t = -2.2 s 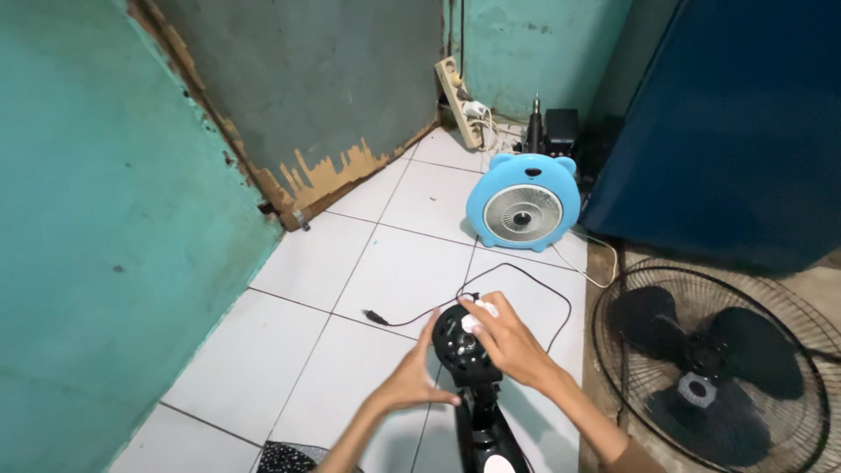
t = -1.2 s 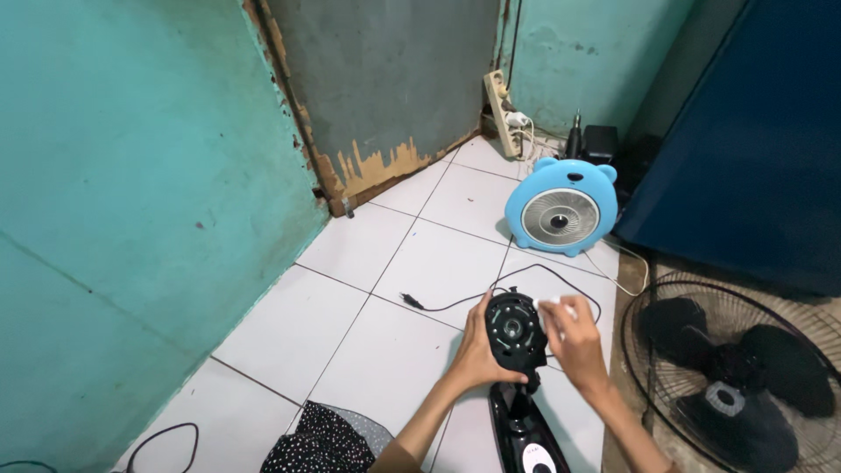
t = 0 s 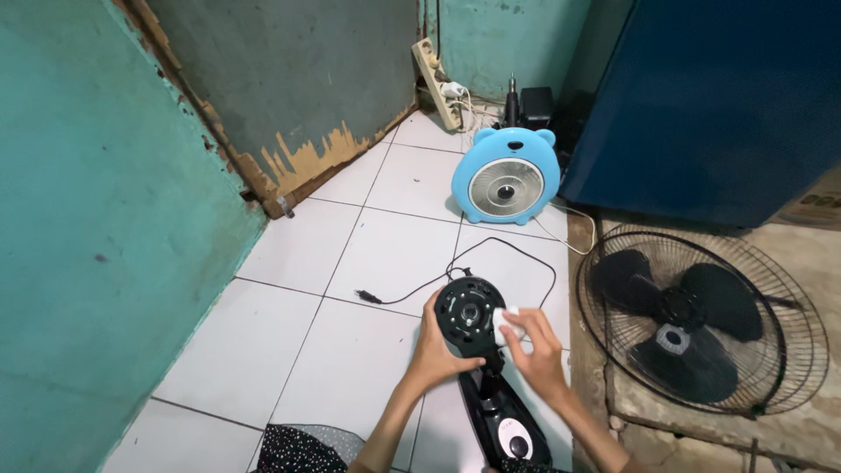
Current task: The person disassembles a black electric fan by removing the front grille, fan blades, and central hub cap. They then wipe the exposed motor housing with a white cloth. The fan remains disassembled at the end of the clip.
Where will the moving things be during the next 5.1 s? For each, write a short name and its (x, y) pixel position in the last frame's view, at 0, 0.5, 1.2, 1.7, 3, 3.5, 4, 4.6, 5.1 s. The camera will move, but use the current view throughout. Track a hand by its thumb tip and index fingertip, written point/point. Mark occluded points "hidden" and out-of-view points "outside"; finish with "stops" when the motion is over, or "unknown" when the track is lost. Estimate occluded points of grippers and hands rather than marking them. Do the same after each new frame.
small white cloth: (505, 325) (496, 285) (494, 291) (481, 279) (449, 279) (440, 322) (442, 323) (443, 326) (450, 276)
left hand: (484, 361)/(442, 288) (485, 364)/(442, 290) (485, 365)/(444, 293) (482, 367)/(443, 295) (442, 284)/(454, 270) (433, 315)/(440, 291) (439, 333)/(441, 310) (445, 343)/(437, 319) (427, 298)/(444, 281)
right hand: (504, 327)/(506, 312) (506, 293)/(503, 282) (510, 313)/(500, 296) (494, 265)/(477, 272) (477, 276)/(467, 266) (487, 268)/(465, 274) stops

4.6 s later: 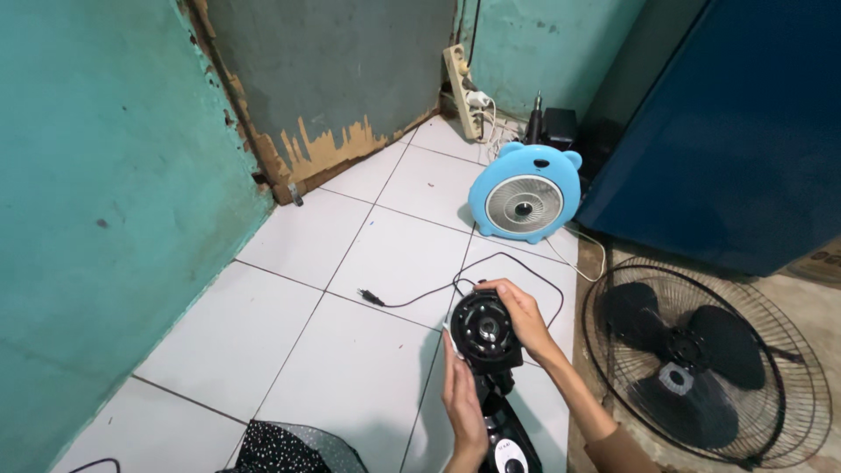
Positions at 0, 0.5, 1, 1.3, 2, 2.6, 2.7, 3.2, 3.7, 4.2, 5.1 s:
small white cloth: (451, 339) (462, 288) (461, 372) (455, 364) (444, 346) (487, 290) (496, 287) (524, 359) (523, 342) (522, 352) (521, 361)
left hand: (452, 357)/(444, 330) (437, 309)/(454, 293) (466, 368)/(463, 361) (461, 355)/(462, 343) (438, 350)/(439, 343) (475, 291)/(474, 284) (465, 288)/(464, 274) (469, 296)/(484, 290) stops
right hand: (499, 284)/(479, 288) (500, 285)/(479, 288) (500, 285)/(480, 288) (500, 286)/(480, 289) (501, 286)/(480, 289) (492, 293)/(485, 288) (503, 286)/(495, 286) (528, 364)/(524, 344) (526, 355)/(525, 334) (521, 357)/(522, 338) (521, 368)/(522, 352)

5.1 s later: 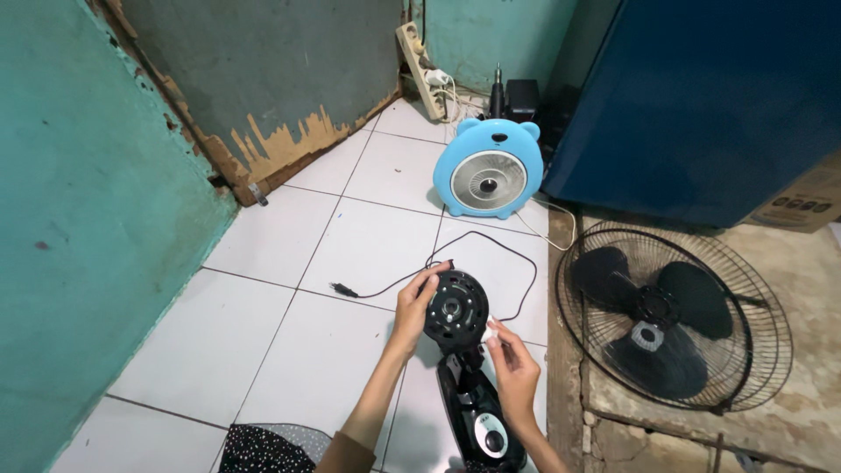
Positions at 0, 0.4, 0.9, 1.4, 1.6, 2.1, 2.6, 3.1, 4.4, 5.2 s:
small white cloth: (490, 332) (504, 339) (460, 366) (455, 359) (459, 361) (484, 354) (471, 384) (469, 380) (438, 363) (483, 378)
right hand: (490, 340)/(490, 324) (499, 348)/(505, 337) (472, 383)/(465, 370) (467, 394)/(452, 369) (471, 397)/(458, 374) (489, 360)/(484, 346) (479, 386)/(479, 369) (472, 383)/(477, 373) (438, 391)/(440, 375) (494, 392)/(485, 375)

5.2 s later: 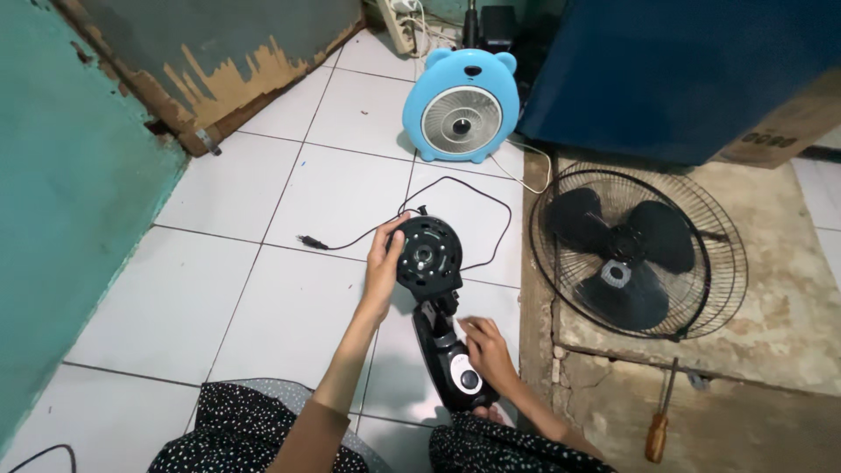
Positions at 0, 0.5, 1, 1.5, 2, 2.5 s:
right hand: (471, 339)/(461, 323) (468, 320)/(460, 309) (467, 320)/(456, 311) (431, 309)/(416, 291) (461, 305)/(449, 301) (480, 335)/(462, 323)

